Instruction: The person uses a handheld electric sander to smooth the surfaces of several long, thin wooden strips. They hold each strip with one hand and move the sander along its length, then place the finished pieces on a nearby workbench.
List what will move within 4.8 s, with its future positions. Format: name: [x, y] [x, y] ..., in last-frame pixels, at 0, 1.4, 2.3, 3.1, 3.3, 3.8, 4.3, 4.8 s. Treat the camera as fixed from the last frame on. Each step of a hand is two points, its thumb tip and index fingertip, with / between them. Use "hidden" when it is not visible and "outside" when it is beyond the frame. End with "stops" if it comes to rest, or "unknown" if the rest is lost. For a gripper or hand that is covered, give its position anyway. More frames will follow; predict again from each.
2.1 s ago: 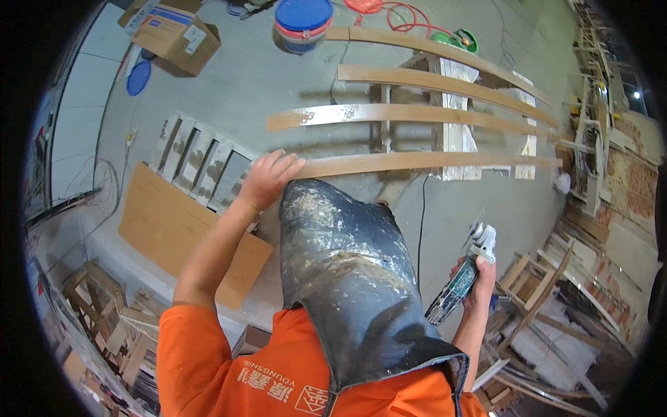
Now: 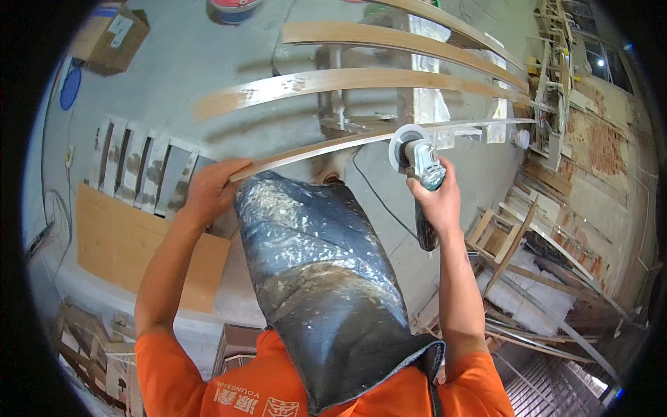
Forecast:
handheld electric disc sander: [423, 172] [310, 183] [472, 146] [466, 175] [463, 176] [434, 160] [433, 150] [502, 140]
long thin wooden strip: [370, 138] [362, 139] [386, 125] [373, 128] [389, 130] [402, 128] [405, 129] [416, 123]
left hand: [243, 178]/[249, 161] [261, 180]/[265, 166] [209, 191]/[211, 185] [191, 192]/[187, 177] [274, 160]/[273, 135] [356, 147]/[344, 142] [343, 148]/[339, 141] [325, 152]/[327, 139]
right hand: [411, 181]/[437, 158] [315, 216]/[328, 159] [464, 146]/[482, 139] [460, 183]/[471, 171] [457, 185]/[470, 169] [431, 186]/[446, 154] [434, 175]/[444, 144] [499, 142]/[508, 138]

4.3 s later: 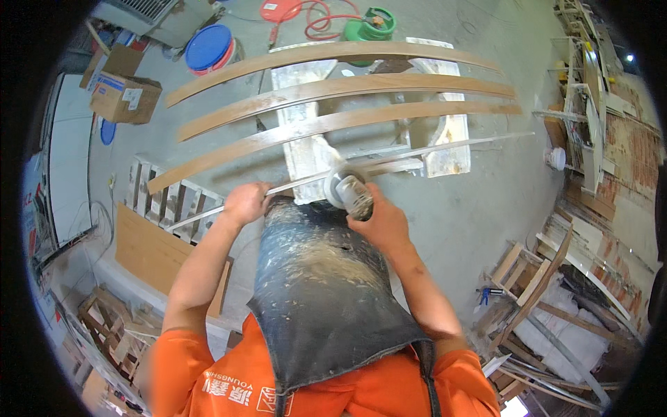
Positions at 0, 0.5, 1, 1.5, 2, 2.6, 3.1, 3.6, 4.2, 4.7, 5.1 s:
handheld electric disc sander: [351, 194] [478, 168] [404, 187] [393, 183] [490, 163] [521, 161] [460, 189] [371, 181] [490, 153] [516, 154] [499, 190]
long thin wooden strip: [339, 173] [369, 162] [352, 165] [349, 167] [364, 163] [368, 163] [346, 167] [335, 170] [363, 162] [361, 164] [358, 169]
left hand: [270, 197]/[271, 190] [258, 200]/[261, 190] [238, 206]/[240, 197] [225, 211]/[227, 202] [211, 215]/[216, 205] [201, 217]/[203, 208] [219, 213]/[215, 211] [224, 211]/[221, 208] [216, 214]/[213, 210] [208, 216]/[205, 211] [212, 216]/[211, 213]
right hand: [350, 220]/[369, 185] [470, 172]/[490, 164] [402, 210]/[422, 183] [391, 205]/[412, 176] [481, 169]/[499, 162] [517, 155]/[529, 158] [452, 197]/[472, 182] [375, 206]/[389, 170] [483, 159]/[501, 151] [513, 146]/[527, 149] [507, 172]/[513, 187]

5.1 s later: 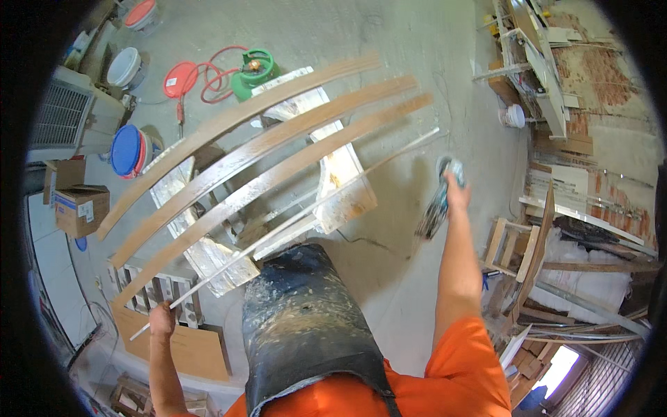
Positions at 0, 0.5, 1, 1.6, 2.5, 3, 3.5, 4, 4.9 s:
handheld electric disc sander: [441, 194] [386, 292] [385, 292] [379, 305] [386, 288] [401, 276] [408, 273] [390, 288] [288, 361]
long thin wooden strip: [281, 227] [279, 238] [261, 216] [269, 135] [216, 171] [199, 175] stops
long thin wooden strip: [252, 191] [252, 191] [252, 191] [252, 191] [252, 191] [238, 199] [272, 226] [274, 220] [258, 242]
left hand: [172, 311]/[171, 309] [207, 298]/[197, 291] [197, 280]/[184, 272] [176, 221]/[165, 211] [181, 238]/[167, 217] [172, 268]/[164, 263] [200, 304]/[190, 301] [203, 289]/[191, 274] [165, 315]/[161, 307]
right hand: [442, 173]/[458, 182] [392, 271]/[397, 273] [394, 277]/[399, 278] [394, 293]/[398, 293] [396, 276]/[399, 275] [408, 258]/[407, 253] [415, 256]/[421, 252] [395, 275]/[394, 271] [275, 356]/[298, 332]

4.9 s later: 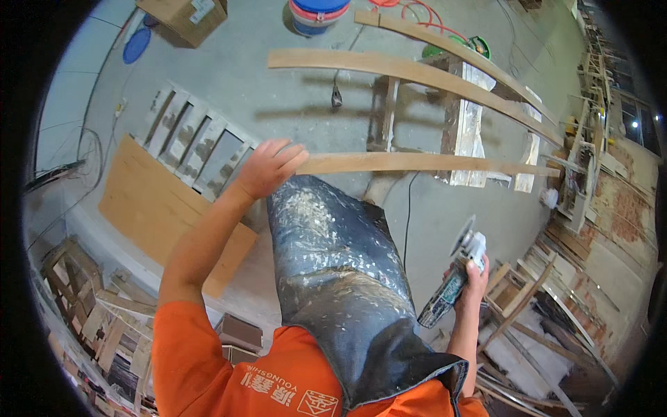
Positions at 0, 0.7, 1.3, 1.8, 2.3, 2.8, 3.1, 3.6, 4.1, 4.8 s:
handheld electric disc sander: [456, 273] [357, 213] [344, 209] [448, 199] [489, 208] [352, 194] [353, 193] [461, 184] [506, 183] [452, 191]
long thin wooden strip: [417, 162] [387, 165] [396, 164] [397, 160] [395, 157] [402, 159] [403, 159] [441, 157] [474, 159] [486, 179]
left hand: [289, 169]/[304, 154] [312, 186]/[317, 170] [314, 184]/[319, 169] [301, 186]/[309, 171] [300, 184]/[303, 171] [314, 183]/[318, 171] [314, 182]/[318, 172] [291, 180]/[290, 174] [251, 184]/[252, 180] [205, 199]/[207, 190]
right hand: [470, 260]/[477, 247] [352, 244]/[376, 202] [342, 237]/[362, 195] [437, 209]/[462, 190] [484, 200]/[502, 201] [350, 225]/[368, 178] [351, 222]/[372, 177] [450, 193]/[475, 177] [502, 175]/[517, 177] [447, 217]/[464, 185]

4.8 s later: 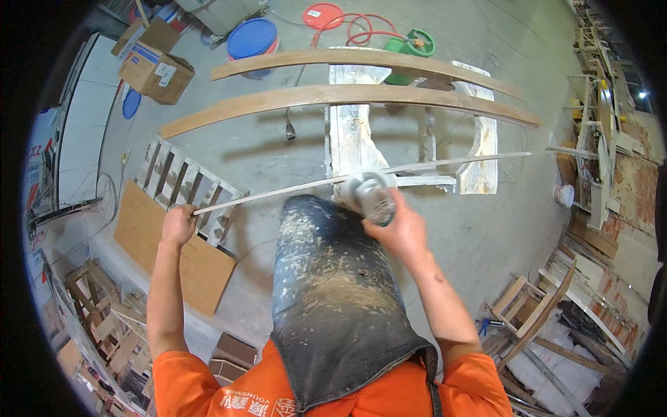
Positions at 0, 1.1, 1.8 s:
handheld electric disc sander: [373, 198] [501, 192] [483, 248]
long thin wooden strip: [349, 178] [368, 179] [404, 172]
left hand: [193, 217]/[195, 211] [188, 218]/[190, 213] [243, 207]/[238, 175]
right hand: [368, 223]/[389, 191] [497, 182]/[512, 187] [504, 232]/[499, 230]

